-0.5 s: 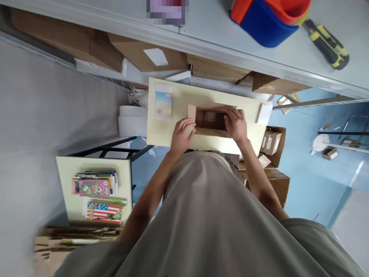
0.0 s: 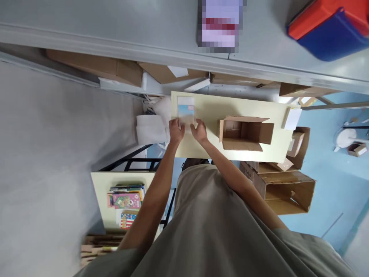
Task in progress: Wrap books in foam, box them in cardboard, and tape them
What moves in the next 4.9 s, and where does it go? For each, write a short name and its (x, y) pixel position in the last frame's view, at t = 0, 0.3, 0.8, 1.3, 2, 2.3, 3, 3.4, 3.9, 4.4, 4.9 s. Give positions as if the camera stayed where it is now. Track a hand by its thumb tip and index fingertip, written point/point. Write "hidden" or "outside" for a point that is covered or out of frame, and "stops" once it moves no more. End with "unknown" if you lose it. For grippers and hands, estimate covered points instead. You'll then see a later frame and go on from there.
small cardboard box with white label: (244, 133) (244, 133) (244, 133) (244, 133) (244, 133) (244, 133) (244, 133) (242, 131) (240, 129) (241, 126) (241, 131)
foam-wrapped book: (186, 112) (188, 113) (192, 124) (270, 135) (243, 132) (240, 131) (243, 131) (243, 131) (243, 131) hidden hidden
right hand: (191, 125)/(192, 121) (189, 118)/(189, 119) (194, 132)/(199, 135) (276, 135)/(290, 113) (254, 129)/(246, 131) (244, 128)/(241, 130) (273, 132)/(268, 130) (258, 134)/(259, 136) (260, 139)/(255, 135) (255, 132)/(259, 118) (259, 131)/(255, 129)

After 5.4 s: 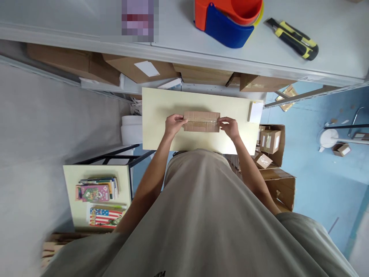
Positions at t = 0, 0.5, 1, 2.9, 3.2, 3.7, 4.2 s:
small cardboard box with white label: (202, 122) (203, 122) (203, 126) (213, 122) stops
orange and blue tape dispenser: (228, 21) (228, 21) (228, 21) (188, 125) (182, 138) (178, 142) (186, 130)
left hand: (189, 120)/(184, 118) (189, 120)/(185, 118) (190, 123)/(185, 121) (176, 130)/(183, 127) (167, 127)/(174, 129) (172, 131)/(176, 136) (171, 120)/(176, 125)
right hand: (218, 122)/(217, 121) (218, 124)/(218, 122) (217, 127)/(217, 126) (183, 134)/(194, 131) (180, 147)/(193, 143) (176, 147)/(190, 147) (180, 135)/(203, 139)

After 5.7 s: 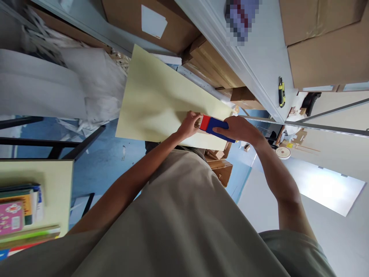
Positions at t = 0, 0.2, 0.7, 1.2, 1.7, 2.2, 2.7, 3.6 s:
small cardboard box with white label: (202, 124) (201, 124) (203, 125) (200, 125) (202, 126) (205, 126) (206, 126) (186, 122)
orange and blue tape dispenser: (216, 127) (217, 127) (229, 128) (224, 130) (232, 133) (238, 133) (231, 131) (208, 133)
left hand: (200, 127)/(203, 117) (197, 127)/(201, 119) (196, 129)/(199, 118) (201, 125)/(196, 118) (198, 123)/(194, 119) (201, 125)/(195, 119) (202, 125)/(194, 119) (187, 122)/(166, 102)
right hand: (212, 129)/(225, 133) (214, 129)/(227, 134) (223, 132)/(234, 134) (221, 133)/(223, 132) (229, 136)/(232, 137) (237, 136)/(238, 137) (228, 135)/(229, 131) (208, 137)/(206, 134)

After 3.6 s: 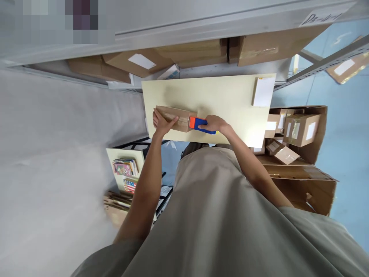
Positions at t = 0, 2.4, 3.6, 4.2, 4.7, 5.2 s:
small cardboard box with white label: (176, 119) (180, 112) (177, 109) stops
orange and blue tape dispenser: (202, 125) hidden (207, 143) (220, 128) (218, 123) (217, 127)
left hand: (179, 118)/(157, 107) (171, 133)/(166, 125) (192, 144)/(192, 144) (188, 128)/(187, 129) (187, 122)/(183, 123) unknown

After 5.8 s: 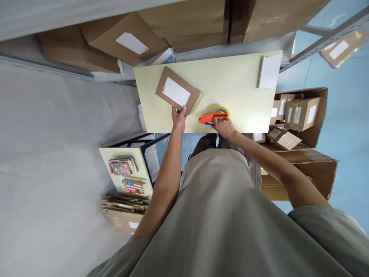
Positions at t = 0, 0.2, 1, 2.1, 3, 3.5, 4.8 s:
small cardboard box with white label: (178, 92) (180, 91) (182, 104) (178, 108) (177, 111) (176, 111) (160, 120)
orange and blue tape dispenser: (214, 118) (234, 115) (203, 110) (214, 104) (219, 96) (206, 92) outside
left hand: (187, 102)/(180, 100) (189, 101)/(181, 100) (184, 100)/(170, 88) (196, 111)/(183, 93) (191, 119)/(193, 109) (195, 121)/(196, 108) (162, 60)/(155, 23)
right hand: (213, 126)/(216, 120) (230, 122)/(233, 115) (207, 115)/(202, 112) (216, 110)/(214, 107) (220, 101)/(222, 97) (203, 99)/(202, 100) outside

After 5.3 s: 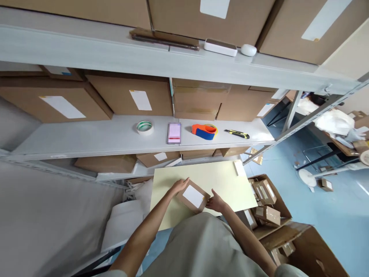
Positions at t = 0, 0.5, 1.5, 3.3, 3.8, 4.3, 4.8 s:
small cardboard box with white label: (193, 196) (203, 181) (207, 186) (261, 215) (260, 208) (261, 201) (263, 205)
small taped cardboard parcel: (269, 215) (269, 215) (269, 215) (269, 215) (268, 212) (271, 204) (279, 204)
left hand: (189, 178)/(186, 186) (190, 179)/(191, 180) (192, 199)/(193, 191) (258, 213)/(256, 207) (265, 213)/(264, 207) (264, 210)/(262, 202) (272, 213)/(273, 209)

